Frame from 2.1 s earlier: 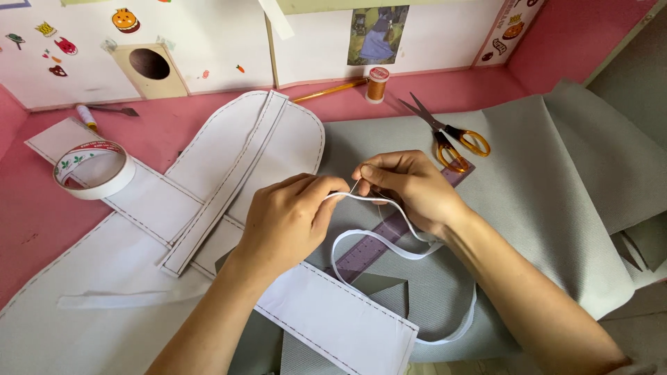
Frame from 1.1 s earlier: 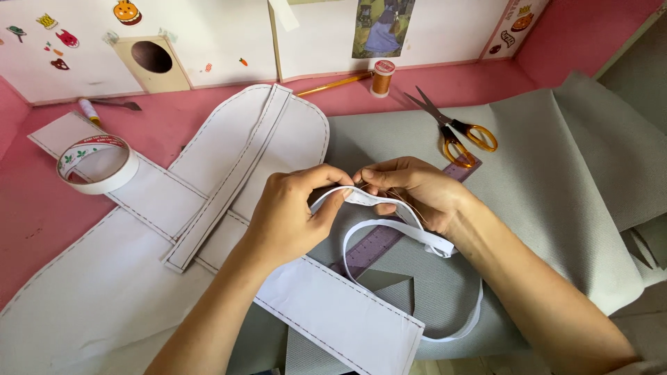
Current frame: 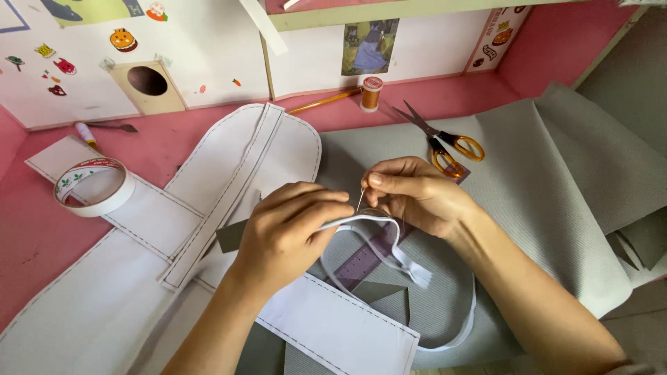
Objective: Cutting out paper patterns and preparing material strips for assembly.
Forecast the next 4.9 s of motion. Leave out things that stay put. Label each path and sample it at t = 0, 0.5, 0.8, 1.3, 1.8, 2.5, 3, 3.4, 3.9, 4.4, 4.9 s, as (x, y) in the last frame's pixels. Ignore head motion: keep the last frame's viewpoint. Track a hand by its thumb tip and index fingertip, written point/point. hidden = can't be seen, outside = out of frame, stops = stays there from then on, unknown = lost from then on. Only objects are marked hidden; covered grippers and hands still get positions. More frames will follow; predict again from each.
white zipper tape with grey fabric strip: (356, 219) (353, 198) (331, 197) (338, 216) (336, 215) (270, 140) (307, 165) (333, 186) (358, 196) (360, 201) (356, 193)
sewing needle with thread: (361, 199) (409, 112) hidden hidden hidden (350, 180) (360, 172) (386, 197) (420, 229) (423, 232) (418, 220)
left hand: (335, 201)/(351, 214) (325, 196)/(332, 202) (322, 204)/(323, 197) (344, 205)/(346, 209) (337, 200)/(343, 204) (248, 163)/(251, 158) (287, 172)/(295, 166) (320, 193)/(322, 177) (338, 204)/(343, 210) (342, 212)/(351, 213) (341, 216)/(348, 212)
right hand: (371, 179)/(361, 188) (419, 120)/(410, 117) (340, 202)/(338, 188) (347, 196)/(345, 199) (343, 197)/(335, 197) (358, 177)/(346, 192) (367, 170)/(349, 171) (343, 194)/(348, 180) (369, 173)/(368, 187) (367, 182)/(364, 194) (370, 170)/(369, 178)

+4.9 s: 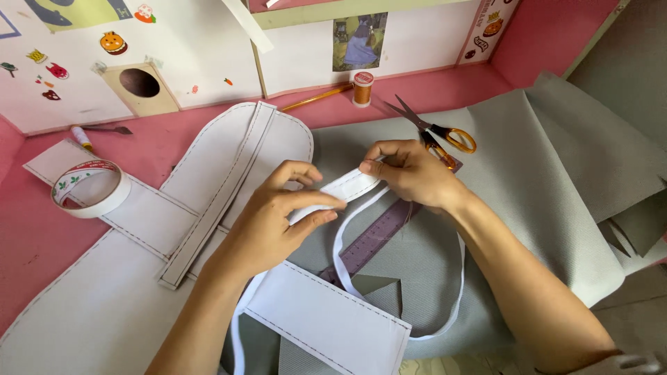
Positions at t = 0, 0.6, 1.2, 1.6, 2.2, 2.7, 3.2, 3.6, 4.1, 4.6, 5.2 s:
white zipper tape with grey fabric strip: (348, 186) (329, 190) (323, 183) (320, 185) (318, 185) (322, 187) (326, 178) (328, 179) (326, 186) (345, 210) (347, 197)
sewing needle with thread: (411, 211) (372, 199) (330, 185) (329, 185) (327, 183) (329, 189) (327, 183) (321, 189) (341, 195) (345, 213) (339, 189)
left hand: (332, 209)/(339, 205) (311, 206)/(312, 186) (321, 195)/(318, 181) (314, 188)/(315, 177) (314, 189)/(314, 178) (312, 195)/(318, 186) (302, 174)/(319, 181) (297, 167)/(317, 176) (305, 188)/(318, 184) (320, 212)/(335, 204) (322, 204)/(326, 194)
right hand: (362, 164)/(361, 172) (372, 159)/(373, 112) (335, 193)/(331, 205) (335, 192)/(326, 202) (336, 189)/(322, 198) (336, 193)/(325, 201) (328, 181)/(319, 195) (326, 189)/(314, 191) (344, 170)/(348, 186) (334, 196)/(334, 203) (339, 169)/(335, 177)

